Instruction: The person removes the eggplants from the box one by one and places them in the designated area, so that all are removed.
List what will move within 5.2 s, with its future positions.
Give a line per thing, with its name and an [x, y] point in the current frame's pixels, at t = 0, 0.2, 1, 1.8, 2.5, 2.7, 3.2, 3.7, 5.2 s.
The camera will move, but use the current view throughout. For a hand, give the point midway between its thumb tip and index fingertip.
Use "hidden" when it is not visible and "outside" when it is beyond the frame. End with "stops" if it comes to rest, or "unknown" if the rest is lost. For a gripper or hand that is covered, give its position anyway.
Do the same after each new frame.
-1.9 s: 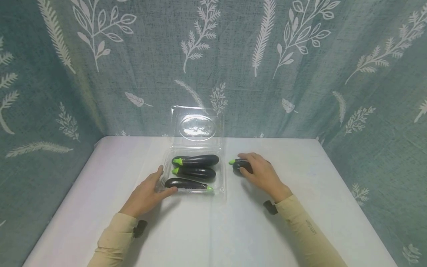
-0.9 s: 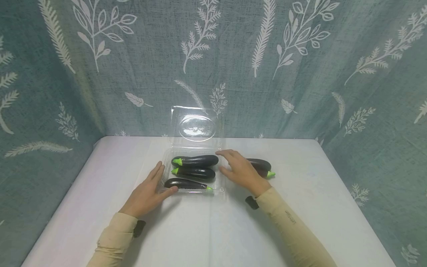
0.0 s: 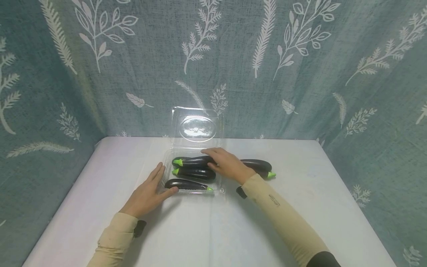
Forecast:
dark purple eggplant with green stem: [196, 162] [196, 162] [196, 165] [197, 161] [214, 150] [221, 151] [236, 153] [244, 164] [247, 174]
right hand: [200, 157] [199, 158] [196, 163] [198, 160] [215, 151] [222, 151] [236, 155] [245, 166] [248, 178]

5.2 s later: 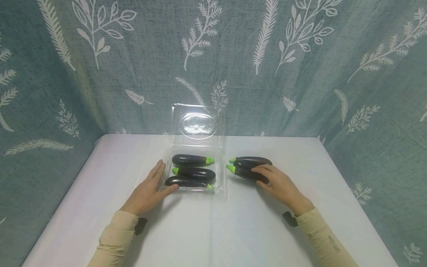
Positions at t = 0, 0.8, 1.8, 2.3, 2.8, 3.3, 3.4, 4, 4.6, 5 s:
dark purple eggplant with green stem: [248, 173] [249, 179] [249, 179] [262, 180] stops
right hand: [249, 176] [250, 180] [250, 179] [246, 174] [236, 169] [217, 155] [213, 151] [192, 135] [178, 146] [177, 154]

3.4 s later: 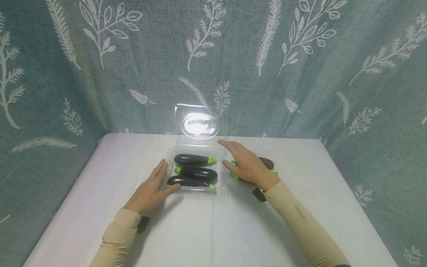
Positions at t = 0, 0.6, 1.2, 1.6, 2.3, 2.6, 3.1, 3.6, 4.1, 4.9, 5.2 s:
dark purple eggplant with green stem: [194, 159] [194, 159] [194, 159] [194, 159] [188, 158] [188, 160] [188, 162] [188, 160] [190, 158] [199, 154] [207, 153]
right hand: [216, 151] [195, 135] [181, 146] [180, 154] [182, 159] [183, 161] [185, 162] [184, 161] [184, 158] [191, 154] [197, 153]

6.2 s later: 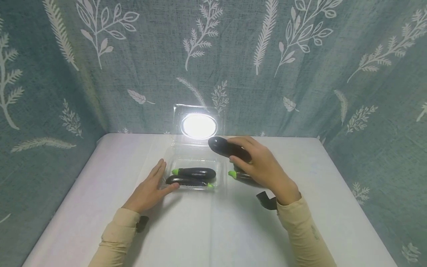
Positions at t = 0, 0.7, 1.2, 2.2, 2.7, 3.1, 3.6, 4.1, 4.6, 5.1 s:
dark purple eggplant with green stem: [230, 150] [248, 158] [250, 168] [247, 183] [247, 184] [247, 184] [246, 184] stops
right hand: [223, 150] [240, 159] [244, 171] [241, 184] [241, 185] [243, 186] [242, 186] [241, 182] [240, 175] [235, 168]

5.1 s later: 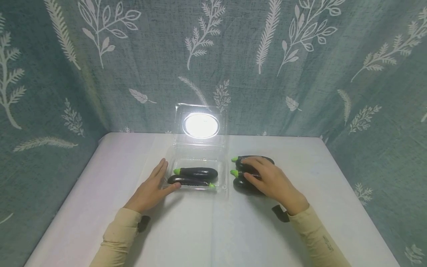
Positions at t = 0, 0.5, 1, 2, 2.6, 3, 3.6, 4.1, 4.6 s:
right hand: [238, 168] [229, 165] [220, 163] [201, 166] [197, 166] [196, 166] [193, 170] stops

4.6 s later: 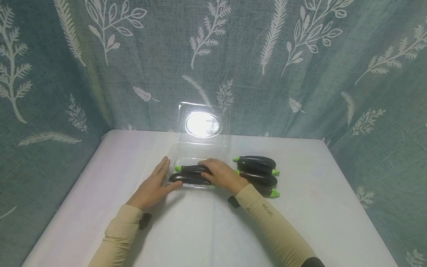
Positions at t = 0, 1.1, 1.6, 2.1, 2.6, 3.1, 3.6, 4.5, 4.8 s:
dark purple eggplant with green stem: [197, 169] [196, 167] [196, 166] [198, 160] [206, 154] [223, 152] [239, 158] [254, 175] [256, 182]
right hand: [194, 169] [194, 166] [194, 166] [197, 160] [206, 156] [222, 155] [238, 161] [253, 177] [256, 184]

